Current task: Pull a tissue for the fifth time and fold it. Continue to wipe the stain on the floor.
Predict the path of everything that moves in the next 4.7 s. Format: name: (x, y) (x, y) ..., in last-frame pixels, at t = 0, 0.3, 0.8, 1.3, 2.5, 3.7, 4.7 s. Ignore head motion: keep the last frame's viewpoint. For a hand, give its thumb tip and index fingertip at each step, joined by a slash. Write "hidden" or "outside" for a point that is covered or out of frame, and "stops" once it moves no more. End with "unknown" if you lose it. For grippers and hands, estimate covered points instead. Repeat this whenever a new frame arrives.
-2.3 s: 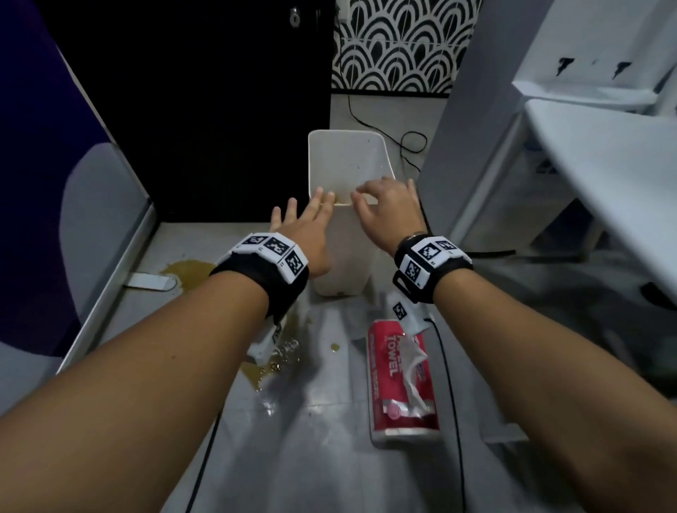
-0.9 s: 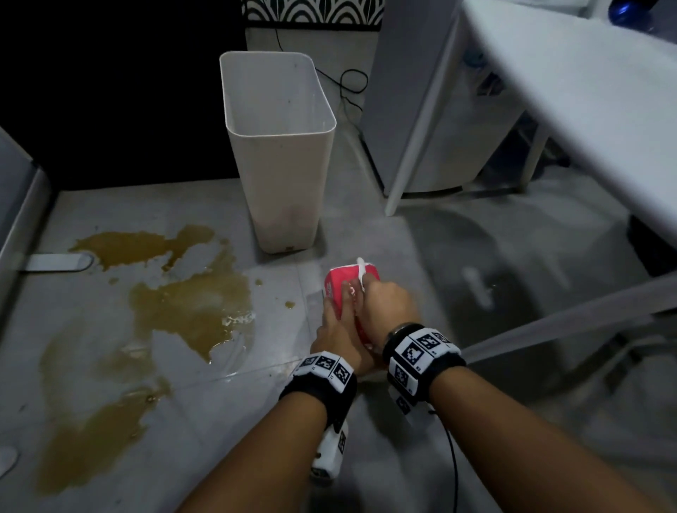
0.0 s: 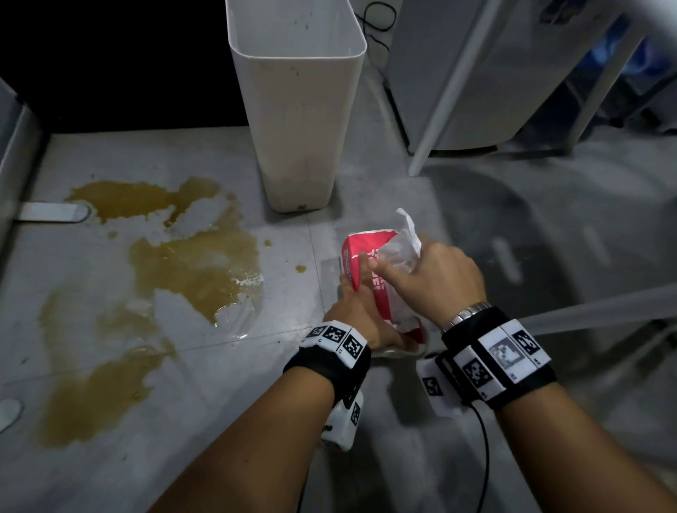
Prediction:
white paper tissue: (403, 249) (402, 267) (402, 258) (446, 158) (152, 352) (185, 416) (206, 414)
left hand: (420, 349)/(364, 252) (421, 351)/(361, 248) (414, 355)/(359, 250) (400, 330)/(353, 241) (135, 355)/(131, 343) (181, 407)/(190, 388) (173, 429)/(199, 416)
right hand: (375, 257)/(411, 273) (410, 261)/(421, 270) (421, 251)/(441, 265) (462, 144)/(475, 160) (205, 323)/(207, 338) (196, 359)/(170, 337) (206, 364)/(202, 395)

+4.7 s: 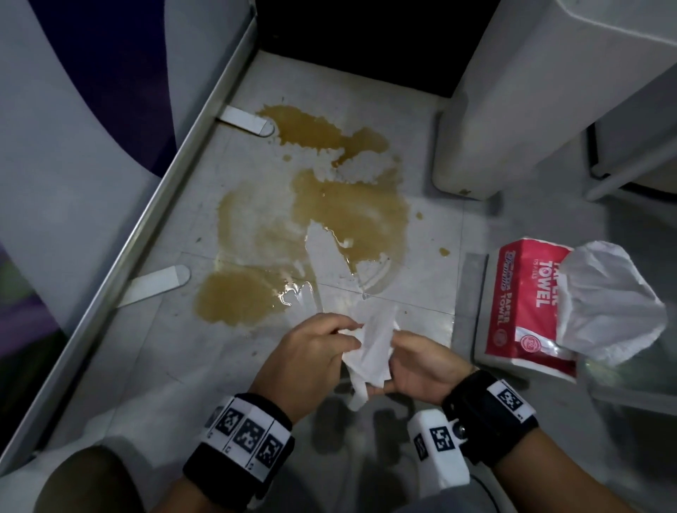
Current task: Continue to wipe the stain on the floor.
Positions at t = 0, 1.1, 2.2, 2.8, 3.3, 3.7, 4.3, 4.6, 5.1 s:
white paper tissue: (369, 351) (436, 264) (406, 170) (394, 241) (403, 211) (387, 176) (377, 240) (374, 263) (328, 293)
left hand: (330, 351)/(355, 350) (198, 334)/(190, 295) (212, 367)/(150, 315) (207, 273)/(162, 252) (194, 304)/(147, 290) (195, 302)/(145, 282) (186, 297)/(143, 279) stops
right hand: (378, 307)/(346, 331) (415, 260)/(434, 238) (381, 181)/(389, 165) (364, 273)/(375, 240) (374, 219)/(390, 206) (356, 186)/(370, 169) (354, 268)/(361, 235) (356, 284)/(354, 262) (331, 289)/(320, 290)

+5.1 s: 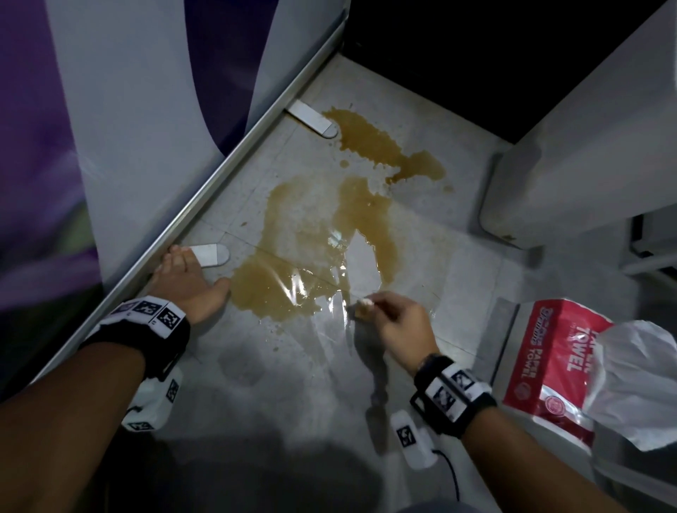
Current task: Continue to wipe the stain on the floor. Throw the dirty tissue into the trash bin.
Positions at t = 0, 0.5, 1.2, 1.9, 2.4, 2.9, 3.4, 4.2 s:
white paper tissue: (365, 308) (374, 258) (349, 198) (276, 248) (284, 288) (292, 308) (357, 313) outside
left hand: (224, 277)/(185, 250) (227, 280)/(185, 249) (227, 278)/(185, 249) (219, 280)/(186, 246) (222, 280)/(186, 246) (219, 279)/(186, 248) (273, 226)/(273, 223) (672, 159)/outside
right hand: (368, 305)/(358, 303) (364, 277)/(365, 251) (324, 215)/(338, 187) (261, 286)/(258, 249) (282, 315)/(264, 299) (295, 331)/(284, 312) (360, 311)/(360, 314) outside

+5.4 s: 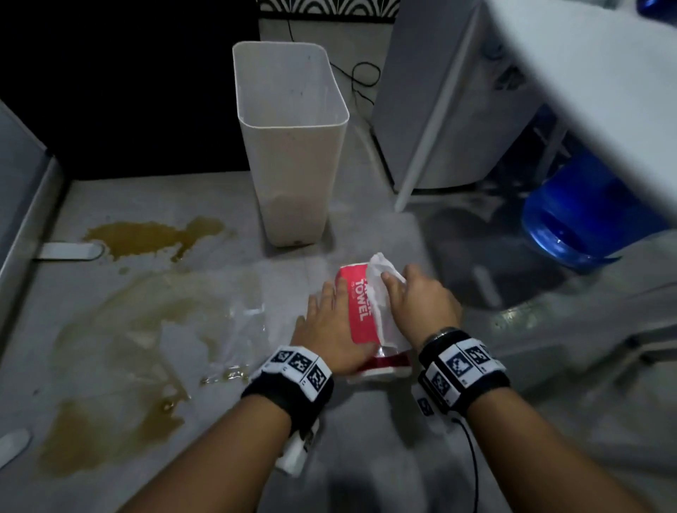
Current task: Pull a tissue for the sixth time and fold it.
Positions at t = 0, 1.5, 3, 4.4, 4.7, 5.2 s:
white paper tissue: (385, 301) (418, 287) (154, 271) (61, 252) (86, 295) (112, 277)
left hand: (384, 343)/(345, 273) (404, 371)/(361, 283) (116, 268)/(120, 251) (4, 230)/(15, 214) outside/(28, 270) outside
right hand: (385, 273)/(404, 285) (416, 224)/(436, 238) (194, 240)/(245, 230) (256, 167)/(285, 169) (31, 251)/(107, 270) (160, 256)/(145, 245)

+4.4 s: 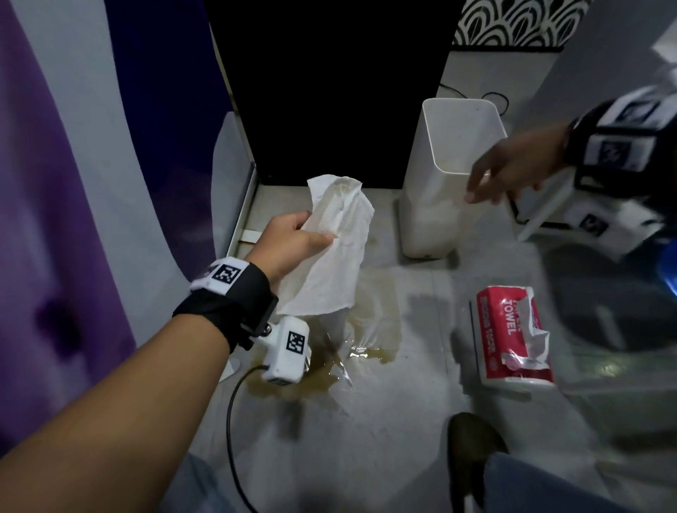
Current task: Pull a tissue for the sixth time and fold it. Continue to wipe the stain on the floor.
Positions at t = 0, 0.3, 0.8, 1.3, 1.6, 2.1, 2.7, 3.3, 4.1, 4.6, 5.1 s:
white paper tissue: (328, 249) (329, 278) (335, 268) (338, 293) (332, 271) (339, 285) (399, 336) (390, 290) (320, 272) (282, 279) (241, 325)
left hand: (334, 236)/(333, 226) (310, 277)/(319, 258) (272, 282)/(283, 271) (324, 295)/(324, 282) (311, 276)/(317, 268) (320, 282)/(315, 262) (248, 348)/(247, 333) (242, 395)/(216, 370) (238, 382)/(215, 368) (245, 391)/(219, 366) (240, 391)/(218, 368)
right hand: (481, 213)/(490, 213) (353, 252)/(352, 264) (383, 260)/(371, 250) (377, 225)/(363, 227) (348, 269)/(342, 259) (344, 273)/(334, 274) (390, 353)/(388, 328) (374, 297)/(377, 280) (304, 282)/(306, 266) (268, 292)/(267, 275) (234, 348)/(224, 329)

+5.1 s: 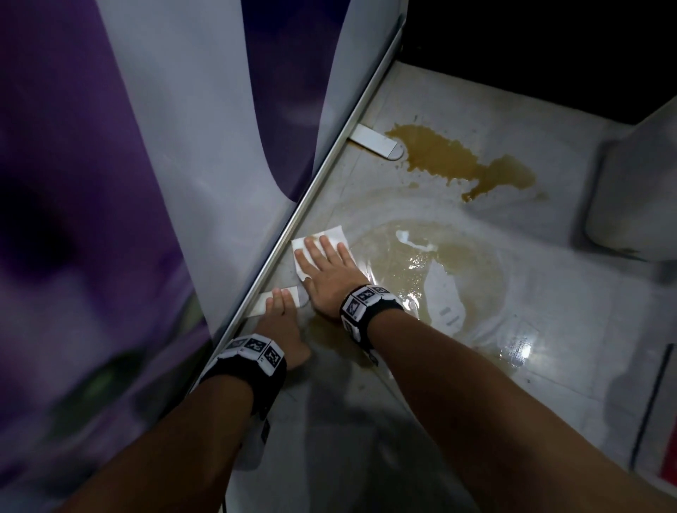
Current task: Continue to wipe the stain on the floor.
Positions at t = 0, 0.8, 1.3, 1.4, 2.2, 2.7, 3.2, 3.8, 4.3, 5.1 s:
white paper tissue: (322, 253) (334, 319) (370, 357) (378, 360) (387, 337) (403, 304) (398, 261) (403, 307) (469, 270) (362, 254)
right hand: (306, 278)/(301, 249) (328, 352)/(313, 319) (376, 386)/(352, 353) (381, 395)/(360, 362) (384, 341)/(387, 315) (363, 330)/(381, 295) (373, 284)/(386, 252) (398, 318)/(395, 314) (463, 285)/(478, 259) (351, 284)/(361, 253)

